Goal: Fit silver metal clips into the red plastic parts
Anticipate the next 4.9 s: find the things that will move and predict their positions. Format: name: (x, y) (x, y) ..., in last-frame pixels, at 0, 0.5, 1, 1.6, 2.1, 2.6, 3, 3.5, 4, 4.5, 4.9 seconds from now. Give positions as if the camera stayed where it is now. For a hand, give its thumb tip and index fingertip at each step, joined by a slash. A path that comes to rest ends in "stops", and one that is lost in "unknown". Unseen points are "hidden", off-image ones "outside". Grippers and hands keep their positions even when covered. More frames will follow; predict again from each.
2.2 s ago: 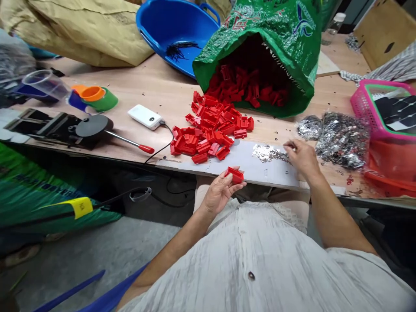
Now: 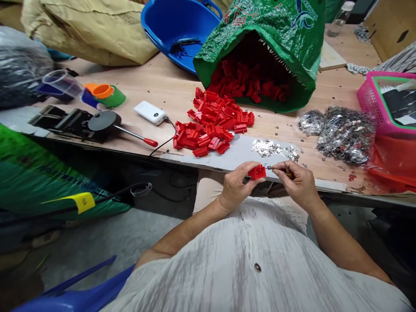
red plastic part: (257, 172) (256, 176) (258, 182) (254, 182) (235, 168) (229, 164) (236, 165) (240, 164) (242, 164) stops
small yellow-handled screwdriver: (287, 172) (276, 176) (275, 173) (269, 176) (263, 152) (260, 154) (258, 156) (260, 160) (264, 167) (262, 171) (258, 172)
silver metal clip: (269, 167) (262, 169) (263, 174) hidden hidden hidden hidden hidden hidden hidden hidden
left hand: (264, 181)/(262, 167) (264, 182)/(262, 169) (265, 185)/(265, 175) (262, 193)/(258, 178) (238, 173)/(233, 163) (235, 168)/(230, 158) (246, 170)/(240, 159) (248, 169)/(242, 158) (249, 170)/(247, 160) (251, 172)/(255, 160) (250, 171)/(253, 163)
right hand: (275, 171)/(273, 170) (267, 174)/(261, 174) (262, 177)/(268, 176) (260, 182)/(264, 178) (257, 155)/(255, 153) (255, 145)/(254, 146) (245, 160)/(249, 158) (249, 164)/(250, 164) (259, 167)/(252, 163) (257, 172)/(252, 170) (256, 172)/(252, 172)

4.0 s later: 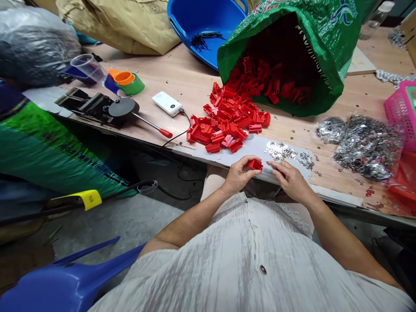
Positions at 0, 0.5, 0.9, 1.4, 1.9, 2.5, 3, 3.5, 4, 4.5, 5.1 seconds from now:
red plastic part: (255, 165) (257, 165) (257, 166) (255, 165) (262, 174) (260, 186) hidden hidden hidden hidden hidden
red plastic part: (235, 145) (235, 145) (235, 145) (235, 145) (235, 145) (235, 145) (235, 146) (244, 174) (266, 182) (270, 179) (267, 182)
small yellow-handled screwdriver: (278, 171) (275, 174) (270, 175) (280, 171) hidden hidden hidden hidden (333, 175) (326, 172) (288, 183)
silver metal clip: hidden hidden hidden hidden hidden hidden hidden hidden hidden (313, 169) (275, 174)
left hand: (262, 172)/(261, 162) (263, 174)/(268, 163) (262, 173)/(266, 165) (264, 172)/(260, 162) (258, 165)/(261, 169) (261, 178)/(258, 182) (261, 186)/(260, 180) (239, 165)/(250, 174) (268, 182)/(266, 172) (278, 188)/(271, 174) (277, 191)/(274, 175)
right hand: (273, 171)/(266, 165) (269, 175)/(264, 173) (268, 174)/(263, 175) (276, 173)/(271, 168) (270, 179)/(263, 169) (274, 170)/(265, 166) (241, 146)/(236, 138) (250, 166)/(243, 166) (325, 174)/(323, 170) (316, 173)/(315, 171) (279, 181)/(273, 180)

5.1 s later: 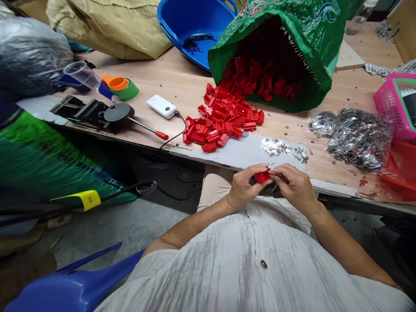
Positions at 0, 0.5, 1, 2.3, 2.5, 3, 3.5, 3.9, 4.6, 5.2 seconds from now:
red plastic part: (262, 177) (261, 177) (262, 182) (239, 165) (244, 165) (246, 168) (253, 171) (258, 171) (252, 164) (251, 162)
small yellow-handled screwdriver: (282, 177) (286, 173) (277, 176) (266, 143) (266, 153) (270, 164) (275, 165) (274, 167) (273, 165) (268, 170)
left hand: (272, 185)/(268, 170) (271, 185)/(267, 170) (271, 191)/(270, 178) (251, 170)/(243, 160) (256, 170)/(248, 159) (258, 174)/(251, 163) (263, 177)/(260, 165) (264, 179)/(265, 163) (260, 172)/(258, 158) (257, 169)/(261, 158)
right hand: (273, 175)/(268, 175) (273, 174)/(275, 173) (266, 179)/(272, 177) (261, 146)/(260, 144) (255, 155)/(255, 156) (259, 165)/(260, 167) (261, 167)/(263, 168) (261, 170)/(265, 168) (268, 165)/(263, 164) (264, 170)/(259, 168)

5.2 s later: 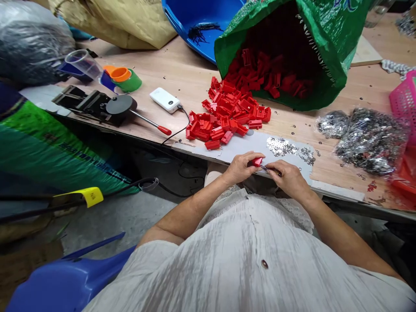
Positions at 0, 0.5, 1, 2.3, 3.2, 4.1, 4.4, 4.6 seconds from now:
red plastic part: (256, 161) (257, 161) (254, 164) (255, 178) hidden hidden hidden hidden
red plastic part: (213, 144) (213, 144) (213, 144) (213, 144) (212, 145) (251, 164) (257, 170) (257, 171)
small yellow-handled screwdriver: (273, 170) (265, 168) (278, 171) (347, 169) (335, 167) (280, 167) (277, 170) (278, 171)
left hand: (261, 169)/(266, 158) (259, 168)/(264, 159) (260, 162)/(255, 162) (255, 179)/(255, 176) (214, 148)/(209, 139) (252, 169)/(256, 158) (255, 173)/(264, 166) (257, 175)/(264, 169)
right hand: (269, 170)/(264, 168) (266, 169)/(262, 170) (274, 173)/(267, 161) (340, 172)/(340, 168) (326, 167)/(326, 166) (268, 166)/(268, 165) (266, 168)/(263, 168) (268, 170)/(262, 170)

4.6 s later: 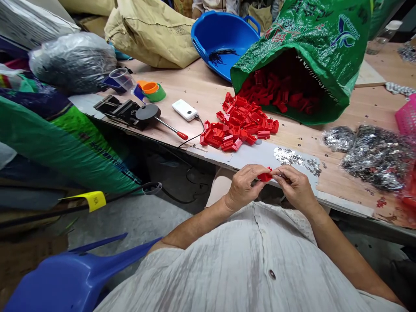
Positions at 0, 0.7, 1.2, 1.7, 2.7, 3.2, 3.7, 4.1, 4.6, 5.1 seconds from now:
red plastic part: (265, 177) (268, 183) (269, 183) (264, 181) (257, 168) (264, 167) (268, 170) (263, 168) stops
small yellow-handled screwdriver: (284, 177) (285, 181) (285, 182) (283, 182) (280, 168) hidden hidden hidden (279, 175) (271, 175)
left hand: (265, 179)/(271, 173) (274, 187)/(275, 179) (274, 189)/(274, 180) (266, 187)/(263, 175) (259, 170)/(258, 156) (266, 172)/(266, 156) (270, 174)/(271, 159) (270, 176)/(268, 165) (266, 174)/(271, 165) (266, 174)/(270, 166)
right hand: (275, 176)/(269, 175) (273, 180)/(278, 181) (275, 181)/(277, 180) (272, 180)/(271, 175) (271, 169)/(270, 170) (274, 174)/(272, 175) (274, 181)/(273, 178) (281, 172)/(273, 164) (274, 175)/(270, 173) (271, 175)/(268, 175)

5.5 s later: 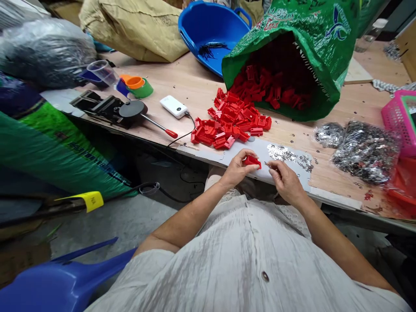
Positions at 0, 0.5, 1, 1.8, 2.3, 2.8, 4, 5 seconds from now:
red plastic part: (252, 162) (260, 173) (262, 178) hidden hidden hidden hidden hidden
red plastic part: (229, 142) (229, 142) (229, 142) (229, 142) (228, 143) (240, 152) (259, 177) (267, 181)
small yellow-handled screwdriver: (274, 168) hidden hidden (326, 161) (329, 164) hidden (284, 179) (284, 174)
left hand: (261, 167)/(256, 157) (258, 165)/(257, 170) (262, 172)/(258, 177) (261, 192)/(261, 186) (231, 149)/(226, 140) (240, 158)/(242, 155) (260, 170)/(271, 169) (266, 174)/(272, 166)
right hand: (270, 171)/(265, 166) (268, 178)/(261, 166) (272, 175)/(264, 172) (318, 163)/(318, 163) (320, 166)/(323, 165) unknown

